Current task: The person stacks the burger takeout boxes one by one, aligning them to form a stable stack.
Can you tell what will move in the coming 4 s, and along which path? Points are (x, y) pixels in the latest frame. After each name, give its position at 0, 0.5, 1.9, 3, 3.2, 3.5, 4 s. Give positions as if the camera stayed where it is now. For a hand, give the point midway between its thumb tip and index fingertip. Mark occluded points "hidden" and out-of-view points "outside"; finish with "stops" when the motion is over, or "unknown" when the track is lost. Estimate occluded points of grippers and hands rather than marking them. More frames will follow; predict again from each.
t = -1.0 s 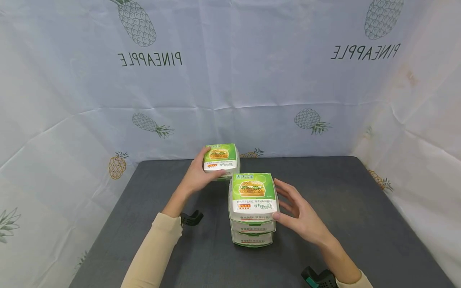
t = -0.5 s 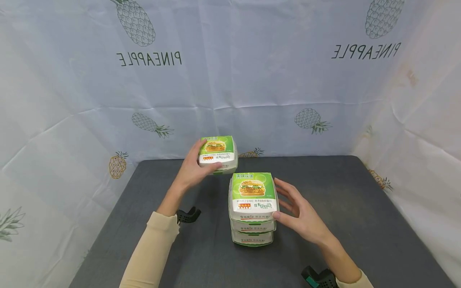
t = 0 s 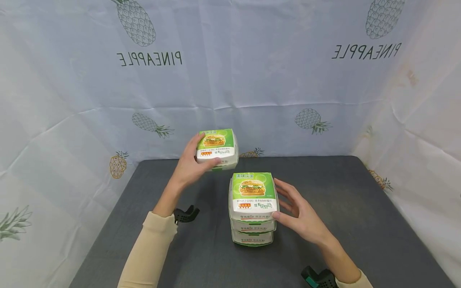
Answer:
green and white burger box: (218, 149) (219, 147) (242, 165) (250, 175) (252, 175) stops
left hand: (210, 146) (211, 145) (234, 165) (245, 175) (246, 175) (247, 175) (241, 177)
right hand: (275, 198) (275, 198) (275, 199) (284, 189) (280, 185) (276, 183) (278, 178)

